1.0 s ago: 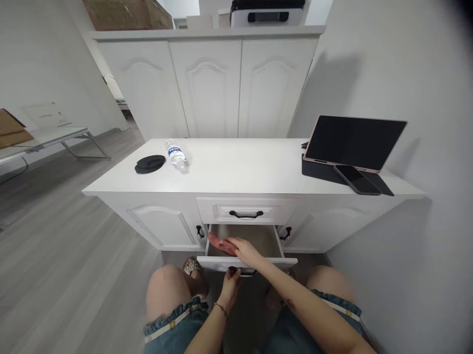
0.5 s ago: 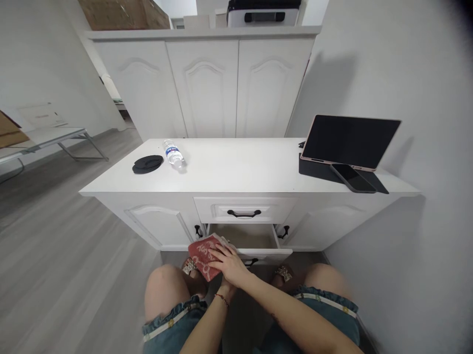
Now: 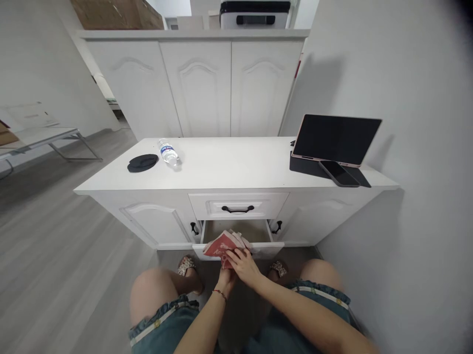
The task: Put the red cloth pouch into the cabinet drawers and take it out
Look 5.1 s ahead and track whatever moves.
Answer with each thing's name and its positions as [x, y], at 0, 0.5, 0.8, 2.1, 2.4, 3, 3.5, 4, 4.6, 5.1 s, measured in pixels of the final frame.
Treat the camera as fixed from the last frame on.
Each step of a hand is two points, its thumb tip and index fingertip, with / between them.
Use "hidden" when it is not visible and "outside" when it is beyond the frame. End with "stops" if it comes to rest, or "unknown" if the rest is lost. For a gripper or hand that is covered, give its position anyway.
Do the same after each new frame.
red cloth pouch: [225, 246] [252, 247] [266, 254] [213, 262] [213, 258] [243, 259] [269, 256] [261, 271] [252, 277] [248, 279]
white drawer with black handle: [249, 247] [231, 248] [237, 249] [239, 250] [239, 250] [238, 247] [238, 249] [238, 246] [237, 236] [237, 230]
left hand: [232, 259]/[232, 255] [236, 261]/[230, 260] [235, 260]/[231, 260] [212, 288]/[209, 290] unknown
right hand: [233, 262]/[224, 257] [257, 263]/[247, 254] [266, 268]/[260, 255] [214, 259]/[214, 256] [214, 255]/[216, 252] [246, 254]/[247, 251] [270, 252]/[272, 248] [262, 269]/[265, 265] [255, 274]/[256, 272] [252, 275]/[251, 271]

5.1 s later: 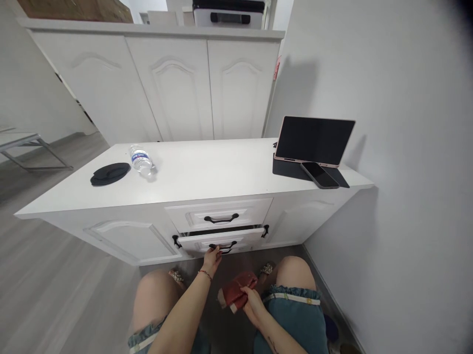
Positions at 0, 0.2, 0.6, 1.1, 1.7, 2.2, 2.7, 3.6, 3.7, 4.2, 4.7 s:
red cloth pouch: [236, 292] [235, 292] [231, 291] [230, 293] [225, 297] [236, 292] [247, 277] [278, 217] [282, 209] [232, 219] [233, 236]
white drawer with black handle: [220, 214] [220, 214] [220, 214] [220, 214] [220, 214] [220, 215] [220, 215] [223, 240] [223, 242] [224, 257] [225, 263]
left hand: [220, 246]/[217, 248] [220, 244]/[217, 245] [220, 239]/[216, 241] [219, 244]/[219, 246] [215, 239]/[211, 236] [218, 219]/[215, 219] [215, 217]/[214, 220] [218, 248]/[214, 254] [218, 250]/[215, 255] [218, 265]/[216, 271] [218, 274]/[217, 279]
right hand: [240, 288]/[240, 283] [238, 288]/[238, 283] [236, 288]/[236, 286] [234, 289]/[234, 286] [228, 298]/[226, 286] [244, 288]/[240, 293] [251, 265]/[246, 265] unknown

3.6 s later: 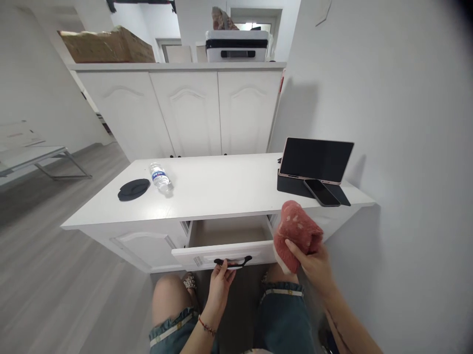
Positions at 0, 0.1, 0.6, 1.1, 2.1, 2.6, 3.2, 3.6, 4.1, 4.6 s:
red cloth pouch: [282, 235] [285, 228] [240, 233] [241, 249] [207, 235] [213, 226] [237, 224] [242, 236] [241, 253] [240, 255]
white drawer with black handle: [232, 253] [232, 254] [234, 268] [235, 274] stops
left hand: [228, 260]/[225, 265] [228, 262]/[225, 267] [229, 276]/[227, 282] [229, 285]/[227, 289] [228, 285]/[226, 295] [228, 286]/[227, 295] [228, 286]/[227, 291] [228, 285]/[227, 289] [228, 288]/[228, 292] [228, 285]/[228, 293]

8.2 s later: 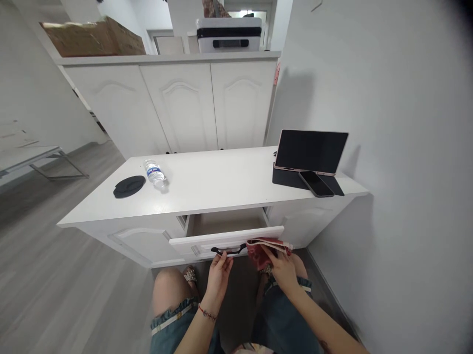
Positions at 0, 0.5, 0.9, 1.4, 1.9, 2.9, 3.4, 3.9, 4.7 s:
red cloth pouch: [265, 252] [255, 254] [245, 258] [240, 291] [241, 296] [251, 304] [253, 300] [263, 262] hidden
white drawer with black handle: hidden hidden hidden [232, 240] [232, 240] [227, 240] [228, 248] [228, 261] [231, 280]
white drawer with black handle: [228, 241] [227, 238] [227, 233] [226, 227] [226, 221] stops
left hand: [226, 253]/[222, 255] [226, 248]/[222, 250] [225, 243]/[222, 245] [225, 234]/[221, 237] [224, 226]/[221, 231] [221, 240]/[223, 240] [225, 251]/[224, 252] [229, 265]/[225, 268] [232, 287]/[228, 286]
right hand: [276, 261]/[262, 244] [259, 268]/[255, 248] [247, 275]/[244, 255] [243, 296]/[235, 279] [244, 301]/[235, 287] [255, 303]/[250, 295] [256, 298]/[255, 296] [266, 268]/[265, 263] unknown

